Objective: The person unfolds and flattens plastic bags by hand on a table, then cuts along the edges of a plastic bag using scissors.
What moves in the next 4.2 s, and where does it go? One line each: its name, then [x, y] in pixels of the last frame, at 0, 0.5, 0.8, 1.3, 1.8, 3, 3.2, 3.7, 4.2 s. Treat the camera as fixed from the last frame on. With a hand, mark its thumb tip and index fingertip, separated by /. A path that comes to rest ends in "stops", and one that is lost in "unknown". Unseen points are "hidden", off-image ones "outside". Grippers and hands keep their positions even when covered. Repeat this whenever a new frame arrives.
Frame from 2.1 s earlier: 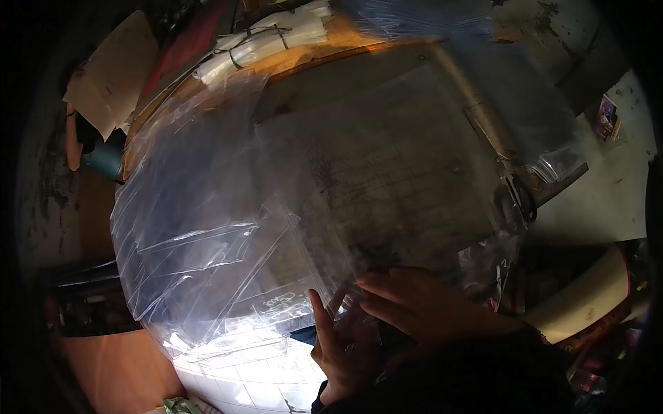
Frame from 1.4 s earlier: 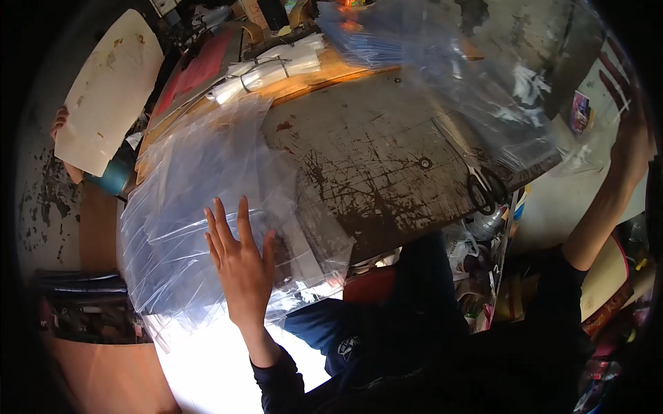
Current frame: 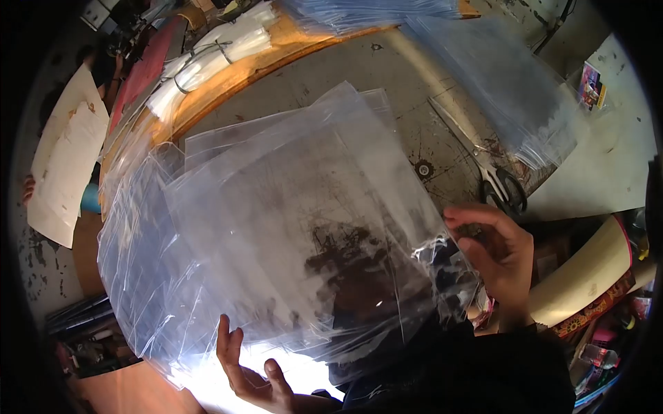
clear plastic bag: [321, 223] [317, 195] [324, 199] [336, 186] [308, 188] [316, 190] [311, 189] stops
left hand: [270, 358]/[224, 327] [350, 314]/[300, 281] [349, 303]/[324, 268] [351, 301]/[339, 269] [285, 290]/[274, 263] [286, 291]/[275, 267] [287, 290]/[276, 267] [377, 312]/[365, 281] [403, 297]/[377, 266]
right hand: [461, 244]/[454, 213] [448, 201]/[437, 184] [453, 203]/[452, 186] [458, 220]/[463, 200] [405, 256]/[403, 239] [446, 245]/[437, 236] [423, 272]/[418, 257] [404, 311]/[383, 280] [436, 251]/[437, 228]

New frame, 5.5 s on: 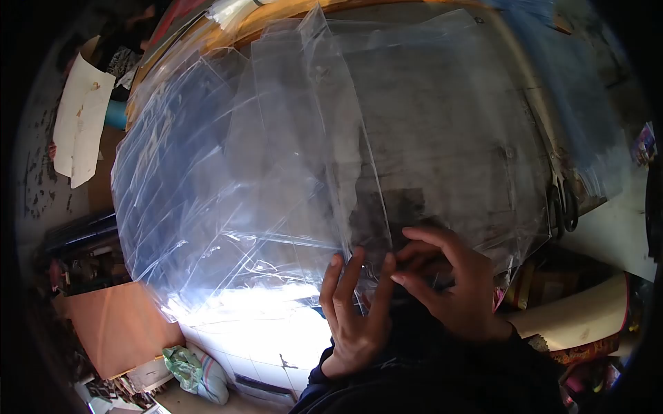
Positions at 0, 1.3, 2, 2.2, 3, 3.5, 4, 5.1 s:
clear plastic bag: [414, 150] [414, 160] [412, 162] [412, 163] [418, 155] [422, 144] [417, 138] [436, 163]
left hand: [361, 290]/[387, 257] [388, 285]/[316, 296] [389, 288]/[313, 320] [386, 286]/[314, 311] [402, 265]/[393, 204] [399, 258]/[397, 209] [412, 256]/[399, 212] [310, 316]/[302, 227]
right hand: [394, 281]/[409, 233] [398, 273]/[403, 239] [401, 263]/[400, 254] [401, 262]/[400, 253] [409, 258]/[403, 242] [393, 181]/[398, 156] [407, 168]/[400, 162] [389, 312]/[396, 266]

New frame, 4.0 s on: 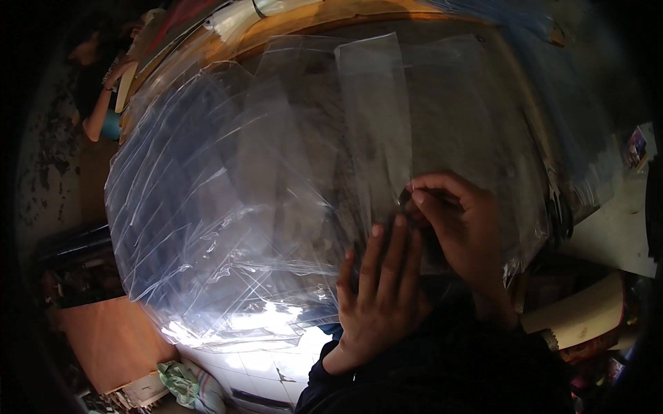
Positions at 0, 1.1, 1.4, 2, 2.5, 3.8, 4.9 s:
clear plastic bag: [425, 160] [450, 190] [544, 147] [577, 117] [580, 136] stops
clear plastic bag: hidden hidden [393, 197] [393, 197] [419, 206] [387, 187] [403, 182]
left hand: [423, 275]/[409, 234] [345, 344]/[323, 255] [358, 267]/[313, 218] [291, 266]/[255, 236] [312, 291]/[276, 265] [366, 297]/[320, 281] [491, 295]/[486, 245]
right hand: [419, 192]/[411, 185] [404, 329]/[412, 286] [620, 225]/[619, 171] [617, 198]/[611, 168] [515, 262]/[527, 236] [522, 257]/[527, 232] [502, 284]/[505, 247]

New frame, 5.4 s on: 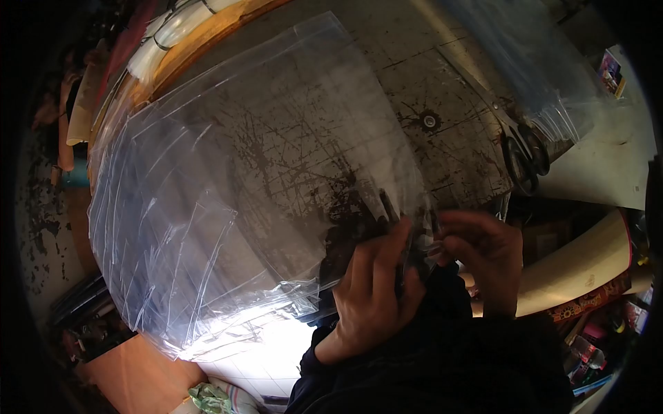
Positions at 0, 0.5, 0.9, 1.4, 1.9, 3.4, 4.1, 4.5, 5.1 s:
black-handled scissors: [508, 124] [508, 124] [508, 124] [508, 124] [508, 122] [460, 244] [470, 246] stops
clear plastic bag: [290, 160] [295, 161] [303, 160] [289, 165] [293, 168] [306, 173] [309, 169] [313, 172] [313, 174]
left hand: [414, 260]/[397, 220] [423, 259]/[420, 219] [420, 249]/[419, 217] [417, 236]/[412, 206] [417, 267]/[419, 243] [434, 253]/[436, 240] [433, 252]/[443, 233] stops
right hand: [444, 242]/[439, 216] [441, 231]/[446, 216] [443, 241]/[453, 230] [458, 274]/[467, 265] [520, 169]/[525, 135] [433, 308]/[463, 259] [453, 311]/[456, 271] [457, 314]/[457, 264] [459, 316]/[457, 264]

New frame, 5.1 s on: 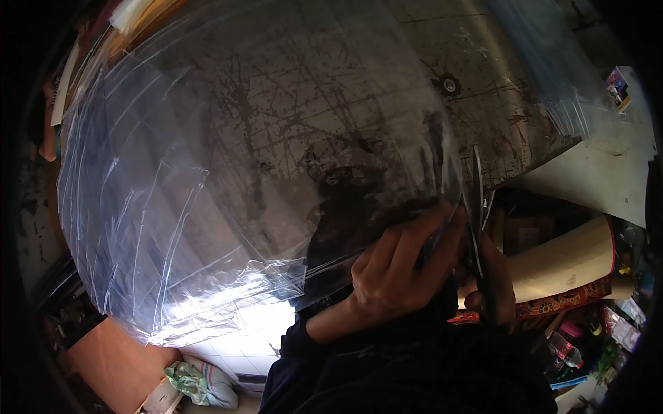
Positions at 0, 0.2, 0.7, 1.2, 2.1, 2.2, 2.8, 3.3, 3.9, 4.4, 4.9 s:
black-handled scissors: [476, 230] [475, 230] [474, 229] [475, 228] [474, 222] [473, 219] [510, 200] [489, 184] [509, 120] [504, 108] [504, 108]
clear plastic bag: [302, 135] [303, 135] [303, 134] [302, 132] [300, 132] [298, 132] [297, 130] [282, 120] [276, 120] [277, 112] [294, 107]
left hand: [439, 232]/[457, 213] [440, 232]/[457, 214] [442, 231]/[453, 212] [442, 233]/[455, 215] [435, 230]/[452, 215] [435, 232]/[454, 217] [440, 232]/[464, 213] [436, 235]/[465, 209] [434, 232]/[467, 209] [438, 236]/[441, 229] [449, 299]/[469, 243]
right hand: [469, 307]/[459, 248] [467, 306]/[458, 251] [465, 301]/[459, 252] [459, 304]/[458, 252] [453, 299]/[459, 246] [453, 296]/[462, 241] [505, 239]/[484, 216] [471, 235]/[490, 190] [518, 172]/[536, 142] [460, 221]/[480, 191] [520, 160]/[506, 136]

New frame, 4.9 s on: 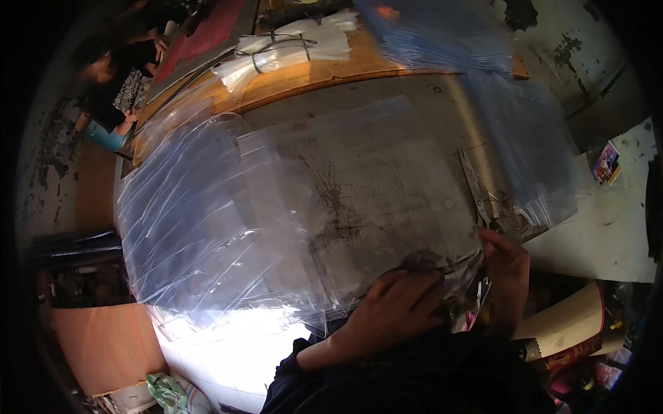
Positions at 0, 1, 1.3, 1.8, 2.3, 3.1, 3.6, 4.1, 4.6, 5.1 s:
clear plastic bag: [363, 207] [533, 147] [528, 154] [521, 160] stops
clear plastic bag: hidden [251, 233] [257, 234] [386, 237] [385, 237] [347, 213] [334, 206] [337, 205] [335, 201] [339, 199]
left hand: [432, 319]/[442, 286] [297, 248]/[265, 221] [270, 242]/[267, 231] [326, 311]/[323, 300] [292, 308]/[289, 296] [248, 291]/[248, 285] [251, 294]/[252, 289] [256, 294]/[249, 290] [255, 294]/[244, 287] [296, 318]/[229, 276]
right hand: [481, 247]/[476, 233] [597, 190]/[601, 183] [558, 195]/[561, 180] [476, 239]/[486, 218] [469, 288]/[479, 272] [437, 270]/[445, 245] [384, 304]/[389, 275] [373, 306]/[376, 276] [375, 303]/[376, 276] [378, 301]/[377, 276]

